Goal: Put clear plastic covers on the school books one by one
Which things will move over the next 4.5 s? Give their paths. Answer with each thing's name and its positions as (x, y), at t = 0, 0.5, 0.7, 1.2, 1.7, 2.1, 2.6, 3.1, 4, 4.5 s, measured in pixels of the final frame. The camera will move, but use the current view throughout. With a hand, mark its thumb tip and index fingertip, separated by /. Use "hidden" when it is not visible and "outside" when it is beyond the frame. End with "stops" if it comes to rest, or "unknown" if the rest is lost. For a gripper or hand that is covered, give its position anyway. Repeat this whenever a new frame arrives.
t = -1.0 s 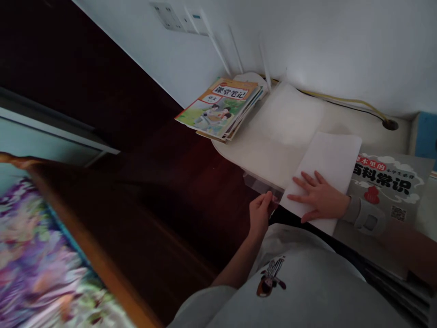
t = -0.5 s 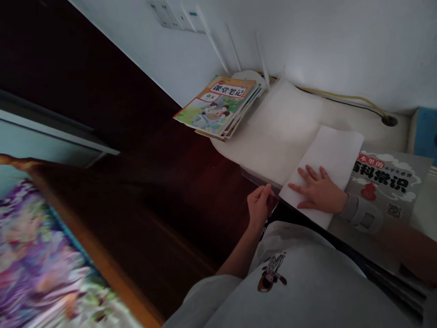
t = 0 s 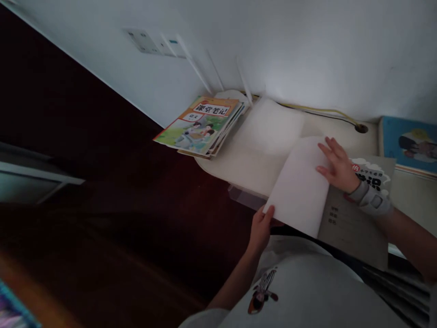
white illustrated encyclopedia book with clear cover: (329, 197) (329, 201) (330, 202) (322, 198) (319, 199) (315, 196) (317, 195) (316, 194) (350, 203) (338, 202)
left hand: (272, 206)/(279, 212) (335, 214)/(327, 184) (329, 216)/(327, 189) (317, 210)/(315, 186) (323, 220)/(322, 192) (310, 204)/(314, 185) (311, 199)/(304, 178) (293, 190)/(289, 174) (361, 229)/(364, 200) (346, 183)/(343, 160)
right hand: (312, 170)/(314, 146) (310, 169)/(310, 154) (313, 172)/(311, 163) (310, 169)/(312, 148) (306, 178)/(304, 165) (307, 158)/(312, 143) (298, 162)/(307, 148) (293, 166)/(305, 151) outside (344, 174)/(348, 160)

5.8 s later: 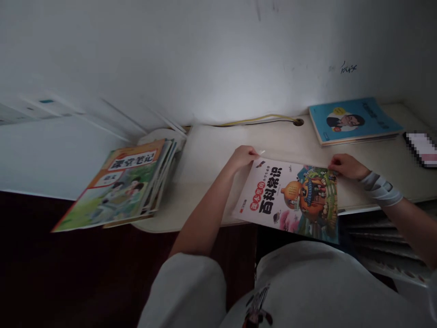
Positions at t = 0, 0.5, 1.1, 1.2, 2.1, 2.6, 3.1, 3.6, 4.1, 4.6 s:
white illustrated encyclopedia book with clear cover: (290, 197) (297, 196) (300, 189) (300, 189) (300, 192) (302, 194) (300, 191) (301, 187) (299, 187) (298, 183)
left hand: (259, 158)/(257, 159) (254, 162)/(253, 166) (254, 165)/(255, 167) (254, 164)/(255, 166) (259, 165)/(260, 164) (308, 237)/(315, 211) (296, 219)/(306, 206) (286, 190)/(290, 180) (255, 156)/(253, 159) (247, 155)/(250, 153)
right hand: (328, 166)/(332, 169) (335, 160)/(336, 165) (328, 152)/(331, 155) (329, 152)/(331, 155) (324, 154)/(324, 156) (325, 154)/(324, 156) (324, 154)/(323, 155) (324, 150)/(321, 152) (328, 145)/(326, 148) (336, 140)/(337, 142)

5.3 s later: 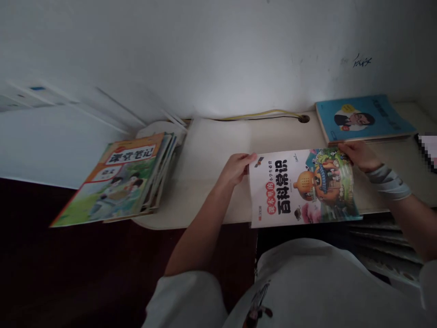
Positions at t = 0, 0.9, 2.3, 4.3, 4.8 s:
white illustrated encyclopedia book with clear cover: (303, 186) (306, 191) (306, 193) (403, 104) (376, 112)
left hand: (258, 156)/(254, 165) (302, 175)/(298, 158) (287, 157)/(282, 160) (370, 98)/(364, 77) (339, 142)/(342, 129)
right hand: (335, 145)/(345, 158) (306, 173)/(304, 159) (306, 155)/(311, 158) (399, 117)/(397, 110) (373, 130)/(373, 125)

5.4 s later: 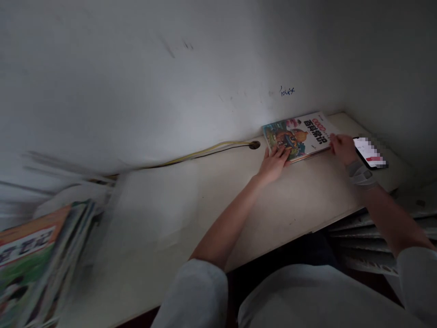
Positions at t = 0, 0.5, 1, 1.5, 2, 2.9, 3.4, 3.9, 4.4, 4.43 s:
clear plastic book cover sheet: (149, 217) (149, 217) (149, 217) (149, 217) (156, 220) (246, 223) (225, 214) (231, 216) stops
orange and green Chinese class notes book: (26, 266) (26, 266) (26, 266) (26, 266) (26, 266) (26, 266) (26, 266) (26, 266) (34, 270) (33, 271)
left hand: (292, 160)/(290, 147) (295, 160)/(291, 144) (295, 163)/(292, 145) (279, 173)/(272, 152) (202, 234)/(188, 221) (241, 237)/(243, 252) (139, 274)/(164, 260) (149, 294)/(155, 288) (25, 313)/(17, 311) (18, 317)/(16, 314)
right hand: (325, 134)/(326, 140) (319, 141)/(317, 133) (325, 137)/(323, 129) (311, 140)/(308, 125) (238, 218)/(230, 208) (276, 219)/(271, 203) (291, 197)/(285, 202) (297, 201)/(287, 203) (292, 205)/(286, 205) (292, 205)/(286, 205)

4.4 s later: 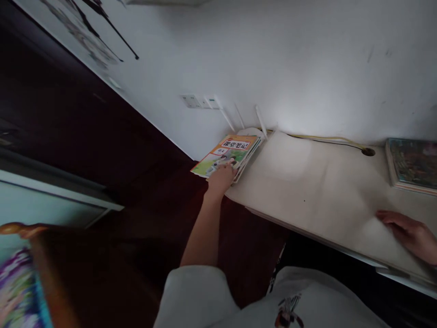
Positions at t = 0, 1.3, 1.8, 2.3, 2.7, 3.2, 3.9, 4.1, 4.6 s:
clear plastic book cover sheet: (321, 196) (321, 196) (321, 196) (321, 196) (321, 196) (321, 196) (356, 204) (358, 205) (360, 204)
orange and green Chinese class notes book: (226, 156) hidden (332, 184) (342, 203) (329, 204) (309, 200) (302, 202) stops
right hand: (386, 226)/(379, 221) (381, 210)/(374, 199) (405, 181)/(409, 187) (400, 207)/(404, 212) (394, 207)/(392, 206) (355, 204)/(350, 193) (350, 222)/(356, 204) (353, 221)/(358, 203) (351, 223)/(362, 205)

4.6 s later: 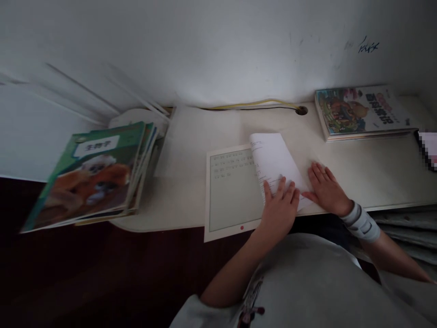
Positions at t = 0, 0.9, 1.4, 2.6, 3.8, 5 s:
clear plastic book cover sheet: (306, 169) (314, 169) (321, 168) (320, 171) (319, 175) (317, 172)
orange and green Chinese class notes book: (255, 186) (258, 186) (262, 184) (265, 180) (270, 183) (275, 178)
left hand: (293, 203)/(299, 193) (306, 201)/(309, 187) (314, 200)/(314, 183) (304, 173)/(294, 150) (310, 176)/(300, 157) (303, 154)/(293, 140)
right hand: (301, 192)/(308, 170) (310, 196)/(314, 170) (320, 203)/(319, 174) (313, 184)/(317, 161) (314, 191)/(312, 165) (303, 189)/(306, 160)

